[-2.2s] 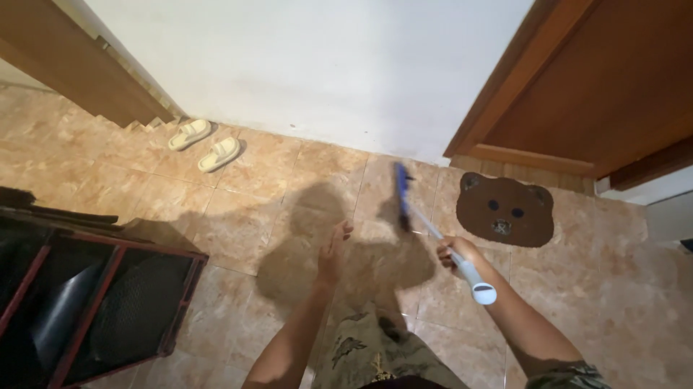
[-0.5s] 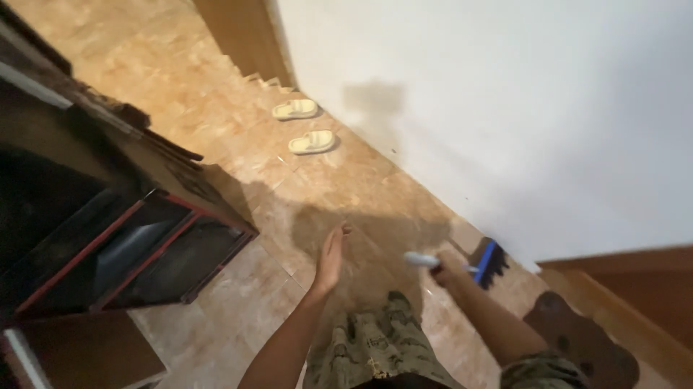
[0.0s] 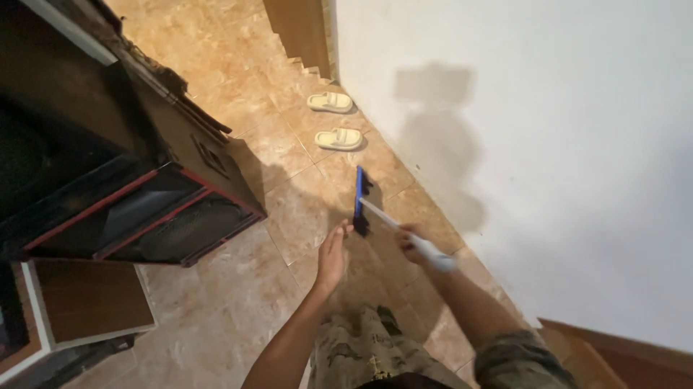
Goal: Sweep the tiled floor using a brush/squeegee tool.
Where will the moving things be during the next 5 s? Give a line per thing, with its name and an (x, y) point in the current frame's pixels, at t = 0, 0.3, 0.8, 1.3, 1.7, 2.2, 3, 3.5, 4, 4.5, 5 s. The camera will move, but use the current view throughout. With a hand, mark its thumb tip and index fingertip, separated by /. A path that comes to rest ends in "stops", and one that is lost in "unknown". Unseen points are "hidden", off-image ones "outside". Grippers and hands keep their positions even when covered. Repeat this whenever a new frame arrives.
blue broom with pale handle: (390, 221) (430, 226) (356, 204) (372, 240) (375, 261) (383, 355) (376, 242) (418, 239) (370, 214) (367, 322) (276, 290)
left hand: (339, 231)/(347, 222) (333, 231)/(339, 222) (312, 252)/(317, 241) (304, 306)/(307, 290) (312, 332)/(313, 315) (306, 341)/(304, 322) (328, 298)/(323, 286) (338, 282)/(334, 269) (337, 286)/(331, 273) (298, 293)/(296, 279) (241, 332)/(241, 316)
right hand: (404, 227)/(405, 228) (433, 234)/(435, 237) (374, 205)/(374, 206) (385, 238)/(384, 240) (389, 265)/(394, 265) (391, 345)/(392, 345) (397, 238)/(398, 238) (436, 224)/(434, 226) (391, 216)/(386, 214) (377, 315)/(375, 318) (285, 282)/(286, 284)

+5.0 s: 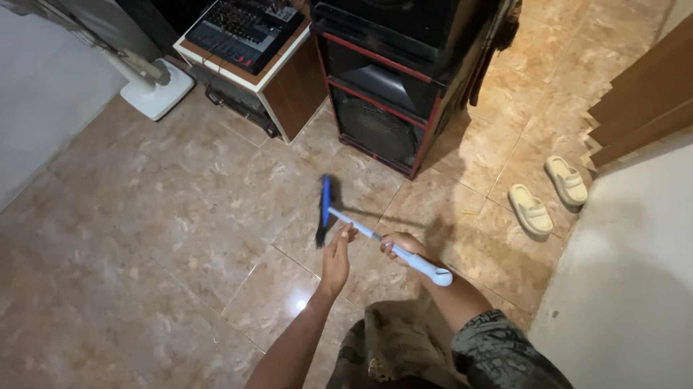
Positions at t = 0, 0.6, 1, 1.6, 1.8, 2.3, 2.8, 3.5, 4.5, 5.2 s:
blue broom with pale handle: (374, 236) (457, 241) (510, 214) (542, 254) (542, 230) (574, 267) (526, 288) (540, 262) (486, 264) (508, 190)
left hand: (343, 233)/(352, 224) (377, 210)/(386, 203) (419, 196)/(426, 191) (464, 189)/(469, 184) (479, 190)/(483, 186) (521, 181)/(527, 179) (495, 178)/(504, 179) (482, 165)/(491, 167) (463, 154)/(472, 155) (456, 142)/(464, 143)
right hand: (384, 240)/(382, 241) (483, 253)/(480, 255) (516, 229)/(518, 231) (569, 268)/(560, 268) (558, 243)/(558, 245) (595, 301)/(586, 294) (512, 308)/(510, 304) (540, 281)/(543, 289) (474, 252)/(471, 253) (510, 197)/(506, 197)

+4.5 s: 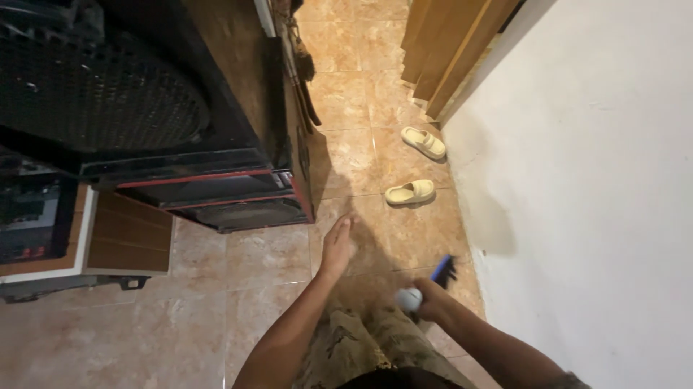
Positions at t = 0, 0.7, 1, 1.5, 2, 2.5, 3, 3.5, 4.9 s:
blue broom with pale handle: (427, 287) (400, 216) (394, 187) (425, 171) (419, 122) (401, 97) (403, 95) (420, 78) (444, 55)
left hand: (347, 221)/(355, 214) (333, 211)/(339, 203) (348, 188)/(352, 182) (383, 147)/(385, 144) (398, 119)/(401, 117) (387, 63)/(394, 63) (394, 53)/(400, 55) (418, 37)/(423, 40) (435, 4)/(437, 7)
right hand: (411, 282)/(409, 286) (405, 220)/(403, 223) (393, 195)/(397, 197) (425, 176)/(430, 176) (421, 126)/(425, 129) (406, 94)/(403, 97) (413, 93)/(410, 96) (427, 78)/(429, 80) (447, 55)/(448, 58)

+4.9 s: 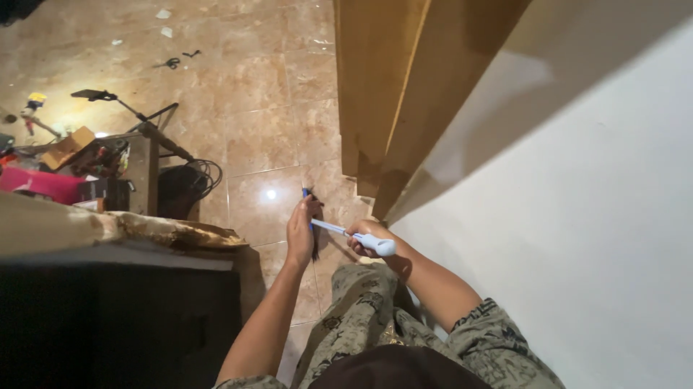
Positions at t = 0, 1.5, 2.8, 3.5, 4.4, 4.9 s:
blue broom with pale handle: (341, 231) (370, 275) (345, 205) (294, 142) (307, 160) (279, 139)
left hand: (303, 205)/(313, 197) (255, 221)/(266, 214) (217, 199)/(227, 192) (217, 181)/(225, 175) (207, 197)/(211, 190) (210, 167)/(215, 162)
right hand: (345, 230)/(347, 235) (382, 289)/(380, 290) (343, 211)/(346, 214) (302, 147)/(303, 147) (317, 154)/(317, 157) (293, 140)/(294, 142)

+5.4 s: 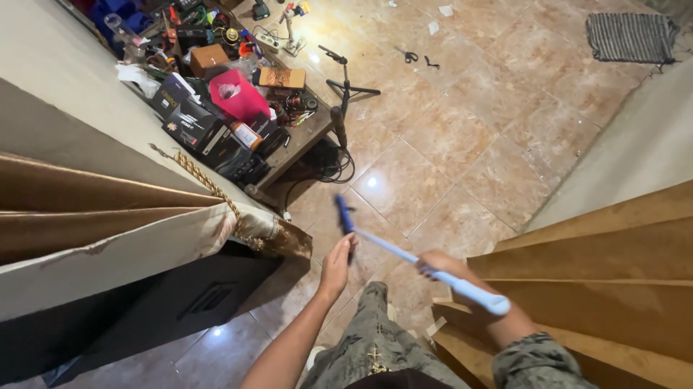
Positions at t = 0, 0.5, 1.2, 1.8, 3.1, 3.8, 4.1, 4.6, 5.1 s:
blue broom with pale handle: (404, 255) (393, 232) (423, 220) (483, 183) (536, 205) (516, 162) (545, 163) (541, 189) (588, 141)
left hand: (345, 242)/(353, 236) (328, 229)/(336, 224) (346, 183)/(354, 179) (403, 168)/(409, 166) (495, 120)/(501, 124) (503, 96)/(507, 102) (511, 89)/(516, 95) (531, 92)/(534, 100) (566, 80)/(567, 85)
right hand: (418, 260)/(416, 266) (400, 245)/(400, 245) (433, 227)/(428, 227) (490, 198)/(489, 194) (540, 209)/(540, 211) (514, 157)/(514, 160) (546, 169)/(546, 173) (549, 188)/(549, 192) (588, 139)/(586, 143)

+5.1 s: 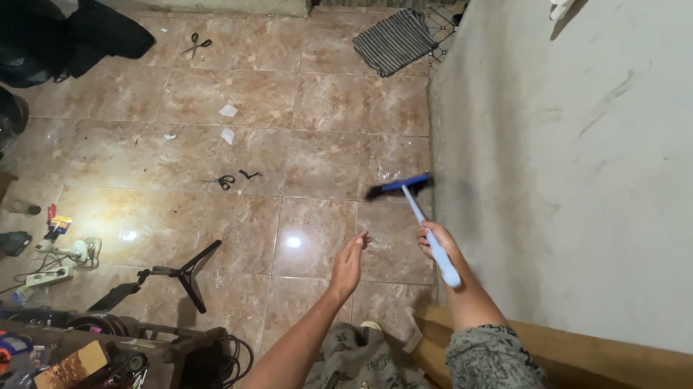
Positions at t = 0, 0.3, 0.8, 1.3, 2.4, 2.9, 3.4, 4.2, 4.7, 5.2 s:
blue broom with pale handle: (423, 223) (441, 235) (429, 250) (415, 193) (334, 207) (300, 274) (335, 174) (267, 252) (294, 196) (271, 182)
left hand: (359, 241)/(366, 232) (369, 234)/(374, 226) (360, 213)/(367, 208) (349, 159)/(356, 157) (281, 196)/(283, 189) (257, 261)/(257, 252) (246, 250)/(246, 241) (205, 293)/(208, 281) (197, 265)/(201, 254) (208, 219)/(211, 211)
right hand: (422, 221)/(423, 224) (446, 239)/(444, 241) (429, 248)/(430, 250) (414, 191)/(416, 194) (330, 208)/(330, 209) (306, 271)/(303, 273) (346, 176)/(349, 176) (276, 247)/(279, 247) (302, 198)/(302, 199) (280, 180)/(285, 180)

